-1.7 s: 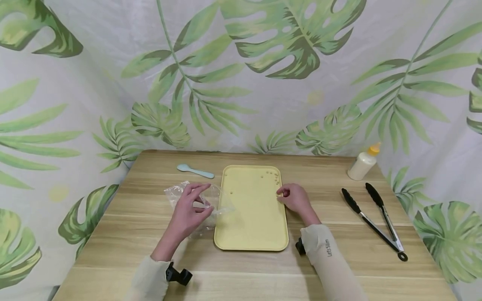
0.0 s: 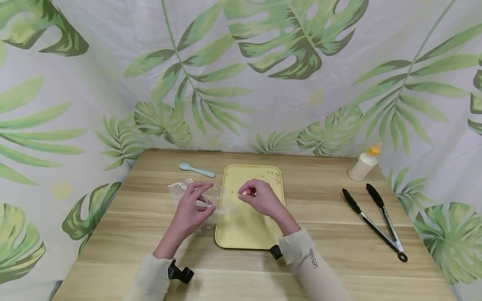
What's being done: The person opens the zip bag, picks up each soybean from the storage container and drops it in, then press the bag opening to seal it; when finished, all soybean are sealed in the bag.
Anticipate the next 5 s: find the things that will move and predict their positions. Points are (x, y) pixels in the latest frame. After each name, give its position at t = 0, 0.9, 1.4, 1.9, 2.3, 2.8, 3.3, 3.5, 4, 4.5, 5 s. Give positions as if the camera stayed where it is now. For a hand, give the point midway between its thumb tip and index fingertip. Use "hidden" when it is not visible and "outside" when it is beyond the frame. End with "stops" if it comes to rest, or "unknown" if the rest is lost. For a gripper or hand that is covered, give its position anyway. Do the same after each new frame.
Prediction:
soybean: (239, 195) (222, 199) hidden hidden hidden hidden hidden hidden hidden hidden hidden
soybean: (232, 192) (232, 192) (232, 192) (232, 192) (232, 192) (231, 192) (231, 193) (232, 191) (228, 186) (219, 194) (218, 198)
right hand: (231, 195) (214, 199) (228, 189) (231, 186) (223, 191) (224, 193) (224, 193) (224, 190) (220, 186) (212, 194) (211, 197)

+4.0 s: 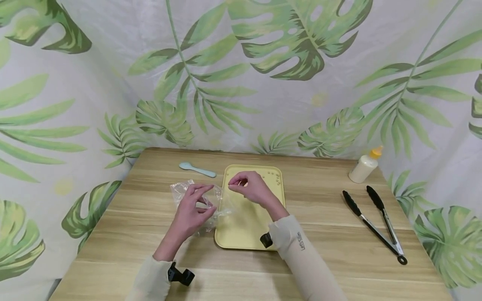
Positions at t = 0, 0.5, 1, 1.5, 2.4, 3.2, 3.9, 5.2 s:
soybean: (229, 186) (220, 194) (219, 197) hidden hidden hidden hidden hidden
soybean: hidden hidden hidden hidden hidden (279, 183) (278, 184) (267, 181)
right hand: (221, 186) (213, 194) (212, 197) (213, 195) (243, 172) (272, 181) (269, 185) (258, 182)

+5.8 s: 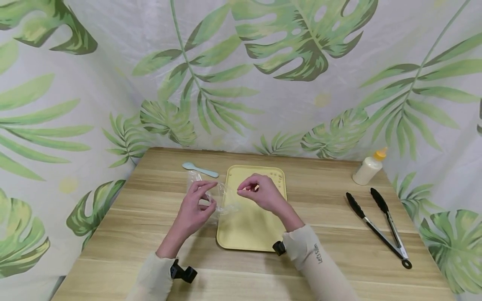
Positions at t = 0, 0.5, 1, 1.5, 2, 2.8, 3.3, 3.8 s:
soybean: (238, 191) (225, 196) hidden hidden hidden hidden hidden hidden
right hand: (230, 192) (218, 196) (218, 196) (239, 178) (268, 175) (271, 186) stops

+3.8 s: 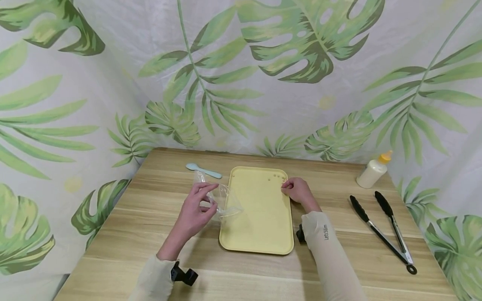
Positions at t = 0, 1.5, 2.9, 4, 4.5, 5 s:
soybean: (282, 187) (264, 183) (230, 198) hidden hidden hidden
right hand: (273, 189) (256, 184) (222, 198) (270, 173) (275, 181) (273, 184)

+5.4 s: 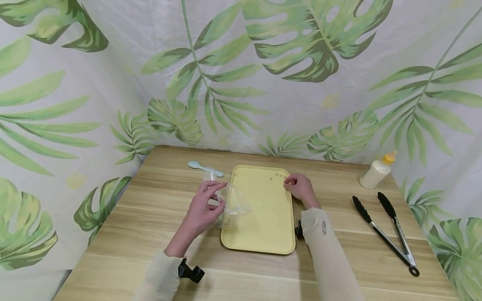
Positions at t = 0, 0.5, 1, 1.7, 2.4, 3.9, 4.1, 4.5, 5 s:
soybean: (285, 183) (284, 183) (286, 182) (272, 179) (242, 197) hidden hidden hidden hidden
right hand: (276, 183) (275, 184) (276, 184) (263, 179) (234, 197) (245, 178) (245, 174) (232, 171) (227, 175)

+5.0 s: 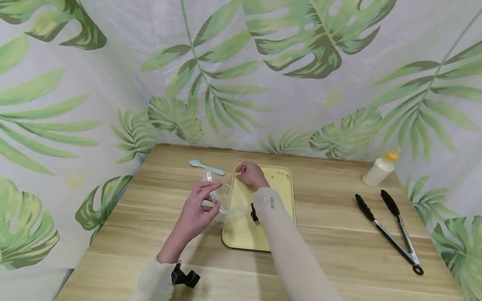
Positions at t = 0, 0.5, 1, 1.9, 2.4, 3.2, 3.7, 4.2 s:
soybean: (236, 174) (237, 175) (239, 175) (243, 175) (249, 194) (243, 201) hidden hidden
right hand: (228, 174) (229, 175) (230, 175) (234, 176) (240, 194) (234, 200) (229, 199) (234, 193)

